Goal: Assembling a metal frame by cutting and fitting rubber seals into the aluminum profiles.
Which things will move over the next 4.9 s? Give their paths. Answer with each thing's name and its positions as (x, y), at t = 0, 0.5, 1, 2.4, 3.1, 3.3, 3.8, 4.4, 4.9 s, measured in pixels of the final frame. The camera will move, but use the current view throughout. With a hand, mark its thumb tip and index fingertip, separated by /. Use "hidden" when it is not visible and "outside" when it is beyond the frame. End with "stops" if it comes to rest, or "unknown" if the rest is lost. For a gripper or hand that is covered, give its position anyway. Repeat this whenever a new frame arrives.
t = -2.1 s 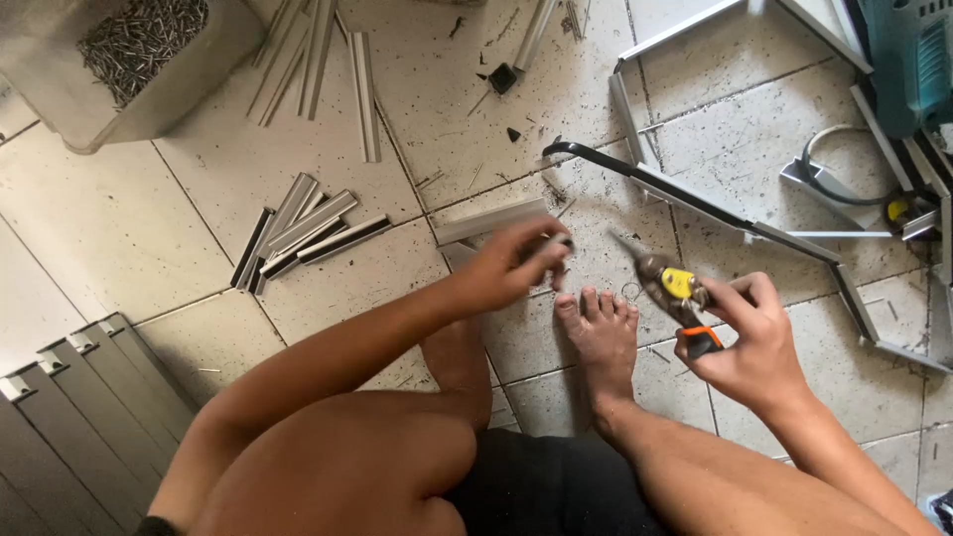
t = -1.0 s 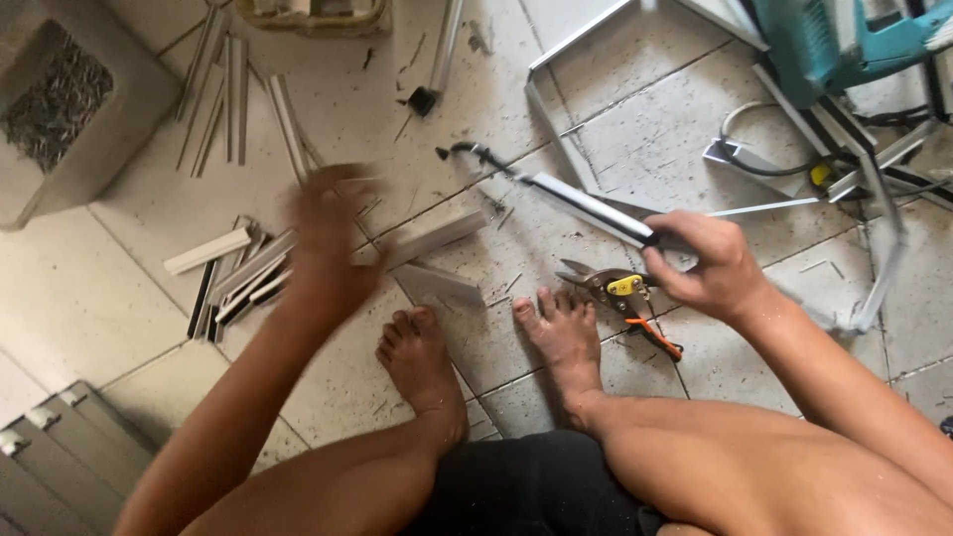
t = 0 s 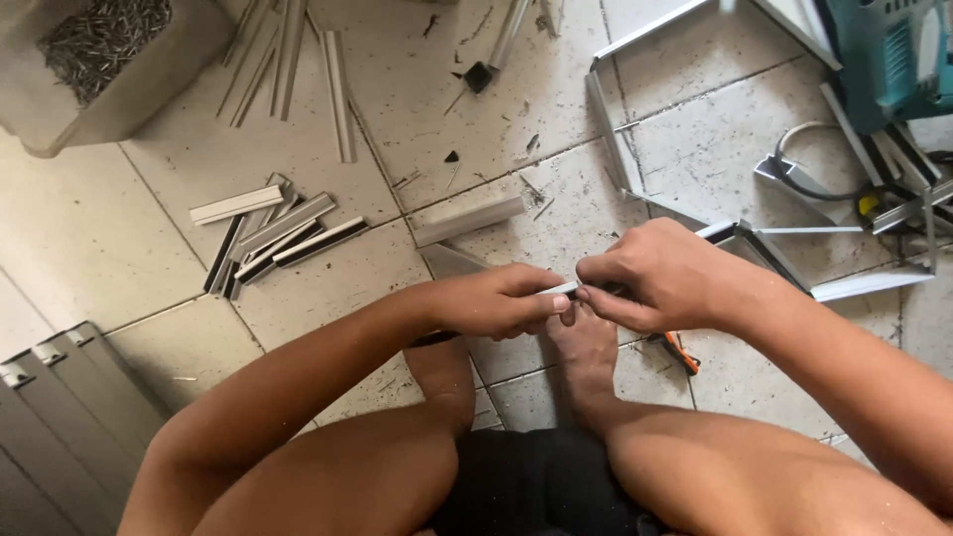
tin snips with orange and black handles: (675, 344) (675, 344) (675, 344) (675, 344) (675, 344) (675, 344) (675, 344) (675, 344) (623, 296)
long black rubber seal strip: (573, 292) (573, 294) (560, 298) (520, 296) (537, 289) (540, 289) (539, 288) (522, 218) (532, 214)
short aluminum profile: (543, 295) (534, 307) (484, 323) (449, 327) (458, 322) (455, 323) (456, 323) (456, 298) (465, 288)
left hand: (560, 296)/(551, 318) (566, 306)/(536, 335) (548, 315)/(518, 345) (532, 312)/(510, 334) (531, 301)/(510, 331) (531, 304)/(502, 331) (530, 303)/(509, 333) (504, 259)/(515, 277) (517, 255)/(528, 254)
right hand: (593, 295)/(618, 294) (620, 287)/(644, 290) (654, 273)/(678, 279) (588, 295)/(564, 274) (587, 291)/(611, 282) (587, 291)/(621, 284) (587, 293)/(598, 281) (688, 367)/(739, 280) (658, 356)/(655, 318)

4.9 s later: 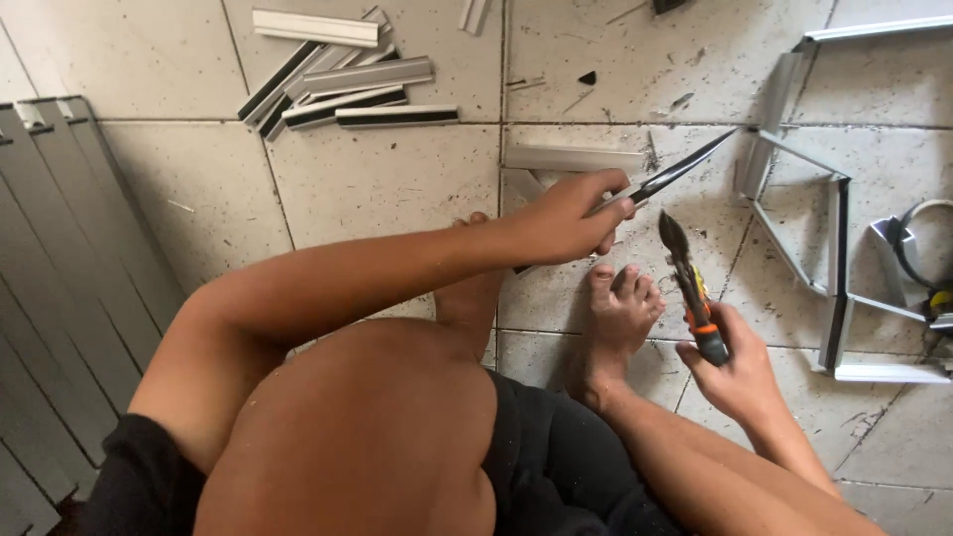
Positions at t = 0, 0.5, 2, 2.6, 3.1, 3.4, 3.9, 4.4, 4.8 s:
tin snips with orange and black handles: (691, 286) (691, 273) (695, 266) (716, 260) (720, 287) stops
long black rubber seal strip: (677, 168) (679, 169) (664, 166) (658, 111) (658, 111) (666, 111) (738, 292) (724, 318) (724, 308)
short aluminum profile: (581, 223) (589, 219) (591, 223) (594, 218) (416, 100) (408, 81) (398, 115) stops
short aluminum profile: (800, 155) (800, 155) (800, 155) (800, 155) (800, 155) (799, 154) (778, 291) (699, 313) (655, 305)
left hand: (623, 208)/(627, 210) (611, 203)/(616, 222) (607, 223)/(607, 236) (604, 218)/(603, 233) (411, 125)/(438, 85) (400, 78)/(402, 72) (708, 341)/(684, 291) (674, 319)/(636, 324) (657, 312)/(618, 326)
right hand: (686, 353)/(696, 316) (677, 332)/(705, 280) (700, 309)/(724, 284) (697, 303)/(733, 290) (677, 322)/(734, 281) (811, 218)/(835, 182) (748, 324)/(737, 308) (726, 321)/(728, 332) (731, 315)/(732, 324)

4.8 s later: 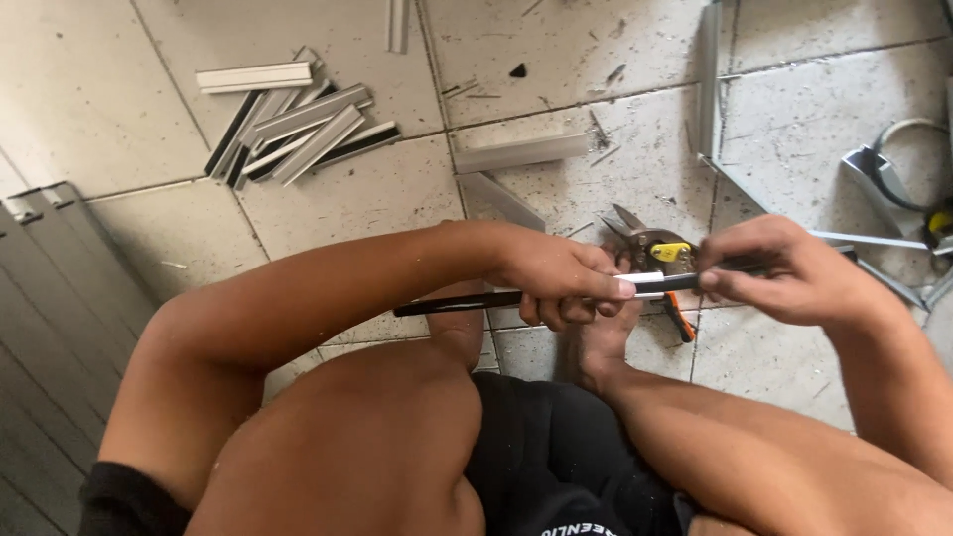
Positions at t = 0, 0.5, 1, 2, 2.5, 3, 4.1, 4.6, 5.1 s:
long black rubber seal strip: (677, 281) (670, 282) (593, 251) (585, 270) (590, 272) (603, 271) (694, 277) (659, 260) (662, 253)
short aluminum profile: (596, 290) (580, 289) (593, 247) (599, 269) (608, 274) (602, 263) (608, 281) (589, 271) (581, 267)
left hand: (629, 292)/(592, 312) (625, 296)/(586, 312) (543, 252)/(527, 250) (526, 259)/(511, 256) (524, 258)/(508, 252) (561, 277)/(561, 293) (606, 285)/(589, 315) (606, 271)/(581, 299) (600, 260)/(577, 296)
right hand: (708, 284)/(712, 293) (724, 289)/(701, 288) (665, 270)/(660, 273) (644, 304)/(672, 334) (652, 304)/(679, 331) (637, 280)/(645, 288) (732, 287)/(731, 297) (689, 302)/(661, 254) (668, 272)/(651, 241)

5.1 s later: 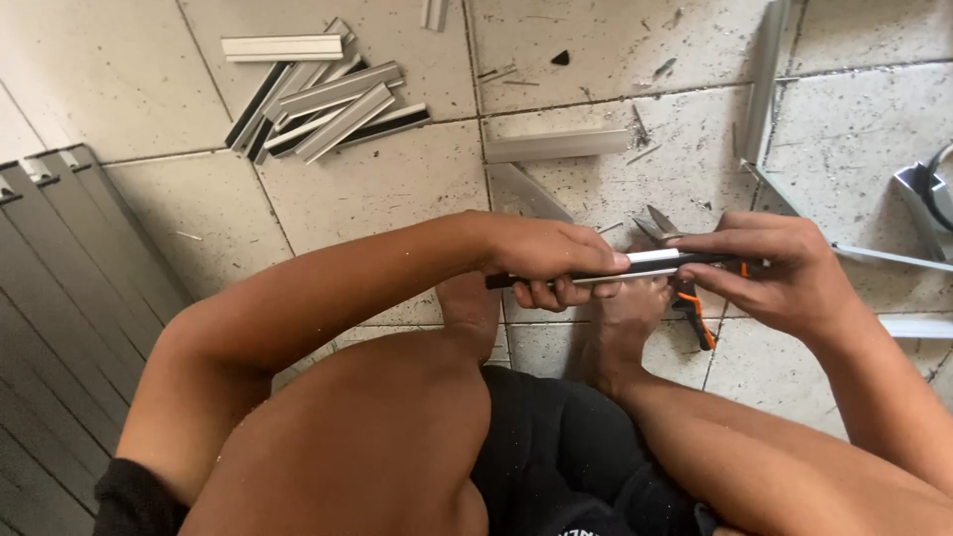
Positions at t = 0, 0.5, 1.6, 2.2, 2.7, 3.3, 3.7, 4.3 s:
tin snips with orange and black handles: (686, 283) (686, 283) (686, 283) (686, 283) (686, 283) (724, 292) (712, 287) (719, 286)
long black rubber seal strip: (697, 259) (697, 255) (697, 259) (674, 260) (709, 190) (693, 184) (689, 183) (694, 191)
short aluminum profile: (610, 270) (606, 266) (603, 268) (608, 257) (598, 244) (597, 229) stops
left hand: (624, 261)/(597, 296) (627, 259)/(597, 295) (623, 265)/(609, 300) (630, 269)/(624, 287) (631, 251)/(628, 256) (632, 226)/(635, 236) (628, 225)/(633, 239) (630, 235)/(624, 246)
right hand: (693, 277)/(678, 243) (689, 275)/(697, 245) (688, 280)/(696, 249) (668, 285)/(680, 253) (684, 338)/(772, 264) (698, 365)/(711, 307) (701, 351)/(716, 299) (724, 331)/(754, 294)

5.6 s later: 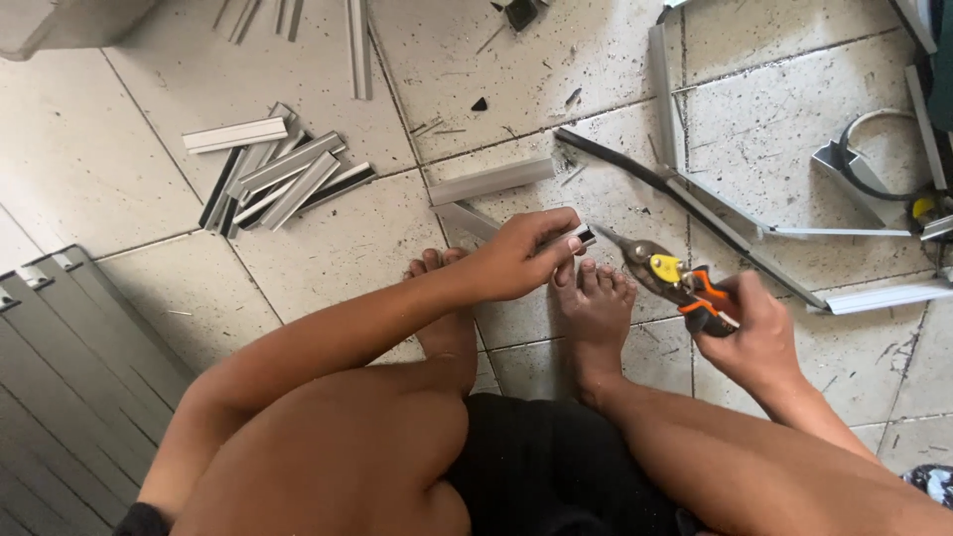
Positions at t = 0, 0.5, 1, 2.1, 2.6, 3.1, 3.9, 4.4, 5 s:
tin snips with orange and black handles: (666, 272) (767, 331) stops
long black rubber seal strip: (614, 158) (614, 158) (614, 158) (645, 266) (634, 266) (630, 280) (589, 297) (597, 321) (713, 251)
short aluminum profile: (554, 246) (448, 205) (293, 124) (269, 154) stops
short aluminum profile: (715, 213) (715, 213) (715, 213) (663, 268) (642, 268) (636, 282) (596, 304) (602, 327) (643, 278)
left hand: (572, 248)/(569, 257) (478, 206)/(488, 184) (305, 133)/(306, 107) (574, 258)/(598, 245) (575, 262)/(577, 249) (571, 315)/(576, 294) (525, 332)/(538, 313) (572, 362)/(557, 347) (646, 285)/(602, 312)
right hand: (696, 315)/(725, 297) (666, 343)/(732, 275) (743, 270)/(780, 232) (725, 285)/(723, 301) (703, 286)/(689, 297) (704, 267)/(694, 262) (658, 283)/(669, 299) (659, 313)/(659, 319) (740, 231)/(751, 241)

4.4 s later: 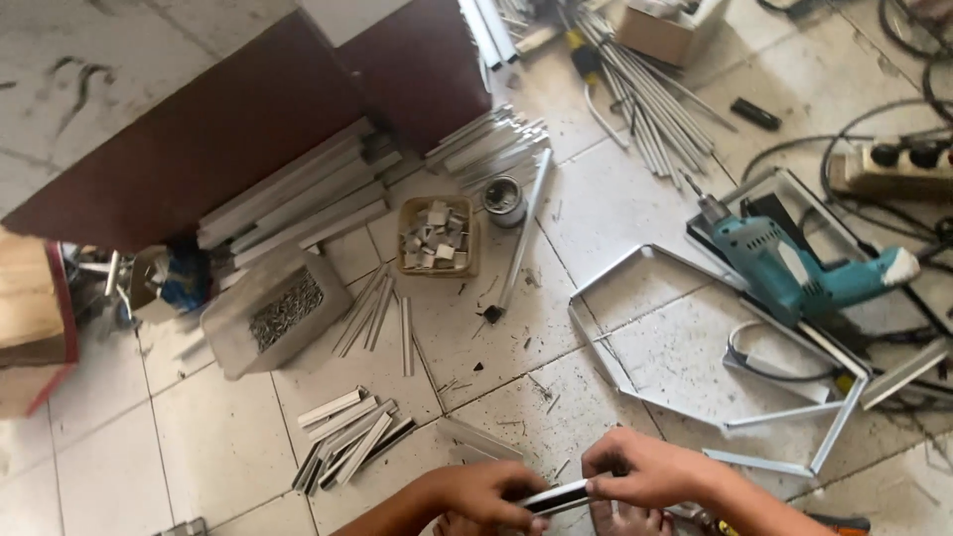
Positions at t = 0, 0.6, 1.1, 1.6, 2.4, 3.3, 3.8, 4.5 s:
long black rubber seal strip: (558, 500) (632, 445) (603, 426) (615, 424) (622, 403) (619, 410) (624, 413) (624, 425)
short aluminum profile: (555, 497) (570, 453) (568, 432) (563, 436) (562, 414) (580, 420) (584, 423) (588, 433)
left hand: (537, 527)/(535, 531) (579, 461)/(553, 483) (571, 429)/(553, 456) (568, 427)/(549, 462) (565, 410)/(548, 445) (565, 413)/(565, 438) (565, 416)/(565, 440) (600, 434)/(602, 443)
right hand: (601, 490)/(607, 500) (656, 434)/(668, 441) (631, 431)/(604, 412) (634, 437)/(611, 412) (633, 419)/(630, 395) (641, 419)/(628, 403) (643, 419)/(637, 412) (687, 440)/(690, 396)

